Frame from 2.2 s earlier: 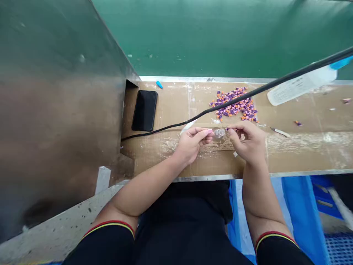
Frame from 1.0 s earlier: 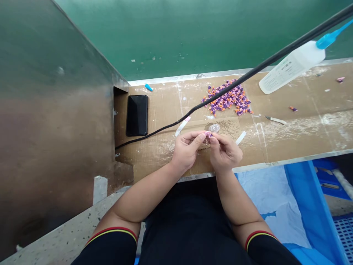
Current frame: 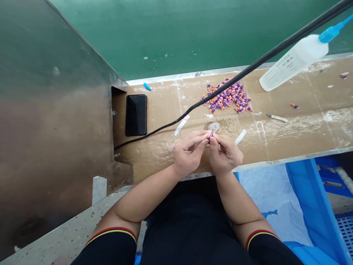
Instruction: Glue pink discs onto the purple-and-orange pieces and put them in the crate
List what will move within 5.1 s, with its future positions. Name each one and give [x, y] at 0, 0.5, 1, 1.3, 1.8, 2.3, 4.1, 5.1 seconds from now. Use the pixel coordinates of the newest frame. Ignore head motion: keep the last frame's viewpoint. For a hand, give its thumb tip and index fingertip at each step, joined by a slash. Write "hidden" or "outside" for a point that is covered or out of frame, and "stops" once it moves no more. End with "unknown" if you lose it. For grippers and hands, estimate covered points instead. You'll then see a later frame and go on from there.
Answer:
purple-and-orange piece: [211, 135] [213, 137] [214, 138] [214, 138] [240, 152] [245, 150] [262, 158] hidden
left hand: [208, 140]/[213, 136] [210, 142]/[215, 137] [213, 144]/[215, 138] [212, 144]/[215, 137] [209, 140]/[210, 130] [210, 137]/[204, 129] [242, 172]/[238, 167] [245, 191]/[243, 186]
right hand: [212, 138]/[210, 138] [214, 140]/[213, 137] [215, 140]/[215, 138] [216, 141]/[215, 138] [245, 151]/[239, 154] [249, 153]/[246, 151] [268, 156]/[261, 159] [230, 152]/[231, 153]

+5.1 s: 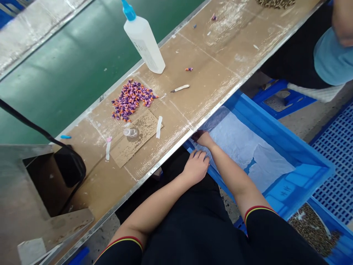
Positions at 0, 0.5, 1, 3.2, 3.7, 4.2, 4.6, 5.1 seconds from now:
purple-and-orange piece: hidden hidden hidden hidden [124, 131] [127, 133] [105, 126] [129, 131]
small pink disc: hidden hidden hidden hidden hidden hidden [97, 187] [100, 156]
left hand: [207, 164]/[208, 160] [197, 167]/[201, 164] [195, 167]/[200, 164] unknown
right hand: [189, 138]/[191, 138] [184, 137]/[185, 135] [187, 140]/[190, 138] [111, 118]/[113, 117] [125, 130]/[127, 132] [128, 133]/[134, 136] [107, 127]/[111, 126] [126, 133]/[133, 129]

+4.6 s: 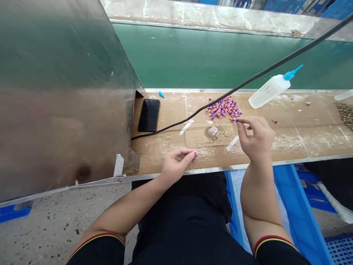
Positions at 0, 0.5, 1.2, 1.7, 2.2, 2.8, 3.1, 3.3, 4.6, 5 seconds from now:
purple-and-orange piece: [234, 120] [233, 132] [214, 139] [215, 141] [211, 138] [209, 136] [209, 137] [209, 137] [222, 154] [226, 154]
small pink disc: [196, 153] [210, 133] [208, 134] [211, 136] [208, 135] [208, 135] [209, 135] [209, 135] hidden hidden
left hand: [196, 153]/[197, 153] [213, 132]/[211, 133] [209, 137]/[210, 134] [208, 142]/[215, 139] [209, 136]/[206, 135] [209, 137]/[206, 136] [208, 138]/[208, 137] [209, 139]/[209, 137] [213, 145]/[214, 134] [212, 143]/[210, 134]
right hand: [240, 123]/[235, 122] [235, 133]/[233, 131] [216, 141]/[215, 139] [217, 142]/[216, 140] [213, 141]/[213, 136] [211, 139]/[209, 135] [211, 139]/[208, 136] [211, 139]/[208, 136] [227, 155]/[220, 156] [228, 156]/[226, 156]

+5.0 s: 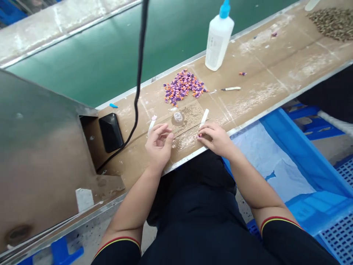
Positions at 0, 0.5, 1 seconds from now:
right hand: [201, 137]/[201, 137] [225, 137]/[223, 139] [213, 134]/[215, 137]

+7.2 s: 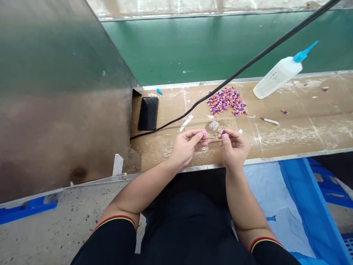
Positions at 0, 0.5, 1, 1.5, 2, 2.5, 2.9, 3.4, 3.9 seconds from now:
purple-and-orange piece: [223, 132] [215, 135] [216, 133] [211, 135] [209, 134] [210, 135] [212, 134] [223, 147] [221, 151]
left hand: [207, 133]/[205, 134] [213, 131]/[209, 132] [213, 132]/[210, 134] [212, 132]/[206, 132] [210, 134]/[207, 134] [208, 138]/[212, 134] [209, 139]/[214, 133] [207, 134]/[207, 126] [205, 132]/[205, 128]
right hand: [224, 133]/[223, 131] [216, 138]/[215, 134] [217, 135]/[215, 133] [213, 136]/[210, 134] [211, 136]/[209, 135] [211, 136]/[209, 136] [212, 136]/[210, 135] [227, 146]/[220, 148] [222, 152]/[219, 150]

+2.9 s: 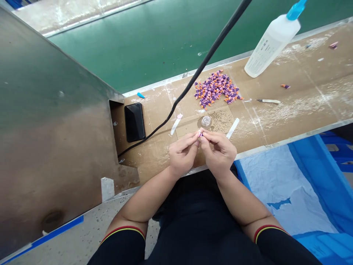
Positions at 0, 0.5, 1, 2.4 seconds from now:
purple-and-orange piece: [201, 135] [219, 144] [218, 148] hidden
left hand: [199, 141]/[203, 134] [196, 136]/[196, 126] [194, 134]/[194, 128] [204, 134]/[200, 130]
right hand: [202, 137]/[199, 137] [222, 142]/[216, 146] [219, 149]/[216, 148] [228, 145]/[230, 143]

